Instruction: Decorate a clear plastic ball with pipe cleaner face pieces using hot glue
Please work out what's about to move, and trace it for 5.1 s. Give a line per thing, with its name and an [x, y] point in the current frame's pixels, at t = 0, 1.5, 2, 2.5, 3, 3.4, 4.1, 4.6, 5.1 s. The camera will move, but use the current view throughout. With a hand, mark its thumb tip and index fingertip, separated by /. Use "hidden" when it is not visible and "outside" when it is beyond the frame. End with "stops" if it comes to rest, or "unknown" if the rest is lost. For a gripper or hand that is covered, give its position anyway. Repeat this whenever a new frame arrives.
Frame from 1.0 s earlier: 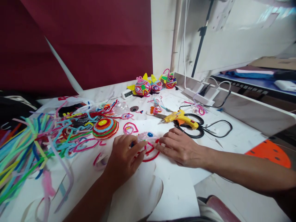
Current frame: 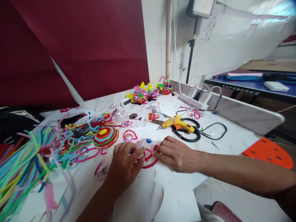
yellow hot glue gun: [176, 121] [176, 121] [176, 121] [176, 121] [176, 121] [176, 122] [175, 112] [167, 103] [162, 118]
right hand: [161, 160]/[153, 156] [165, 157]/[155, 153] [166, 157]/[156, 154] [176, 138]/[167, 134] [187, 124]/[189, 123] [182, 128]/[186, 127] [182, 119]/[185, 119] [174, 112]/[177, 116] [168, 130]/[168, 124]

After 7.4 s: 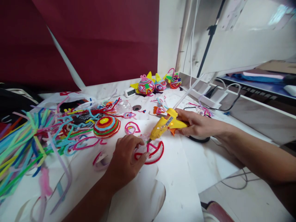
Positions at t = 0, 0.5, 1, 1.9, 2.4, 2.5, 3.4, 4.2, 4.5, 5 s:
yellow hot glue gun: [167, 123] [168, 120] [179, 114] [185, 140] [180, 147] [180, 147] [179, 149] stops
left hand: [144, 152]/[143, 147] [144, 152]/[143, 147] [145, 151]/[149, 145] stops
right hand: [176, 132]/[166, 120] [176, 131]/[170, 121] [186, 128]/[178, 115] [194, 156]/[192, 147] [187, 161]/[186, 157] [186, 161]/[185, 157] [186, 161]/[187, 157] [188, 164]/[186, 158] stops

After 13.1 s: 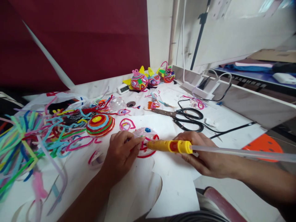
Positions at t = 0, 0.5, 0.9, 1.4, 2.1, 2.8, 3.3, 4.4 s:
yellow hot glue gun: [173, 146] [190, 130] [194, 119] [190, 115] [181, 113] [185, 113] stops
right hand: [182, 153]/[178, 148] [192, 142]/[190, 135] [195, 131]/[195, 122] [194, 126]/[190, 119] [185, 117]/[185, 112] [163, 144]/[149, 141] [161, 146]/[150, 143] [164, 145]/[152, 141]

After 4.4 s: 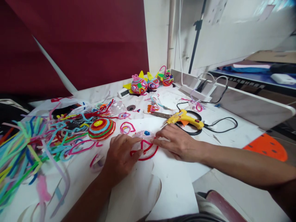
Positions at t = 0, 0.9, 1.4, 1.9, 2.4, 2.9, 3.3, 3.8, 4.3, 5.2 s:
yellow hot glue gun: [182, 117] [182, 117] [179, 117] [181, 116] [188, 120] [183, 131] [180, 133] [178, 134] [180, 133] [177, 133]
left hand: [139, 148]/[142, 140] [136, 146]/[145, 138] [135, 146]/[148, 138] [136, 146]/[147, 138] stops
right hand: [163, 148]/[151, 144] [172, 138]/[160, 134] [186, 122]/[183, 116] [188, 122]/[190, 121] [192, 135]/[192, 130] [184, 146]/[183, 138] [183, 148]/[181, 140] [178, 148]/[178, 140] [179, 147]/[181, 140] [177, 147]/[177, 140]

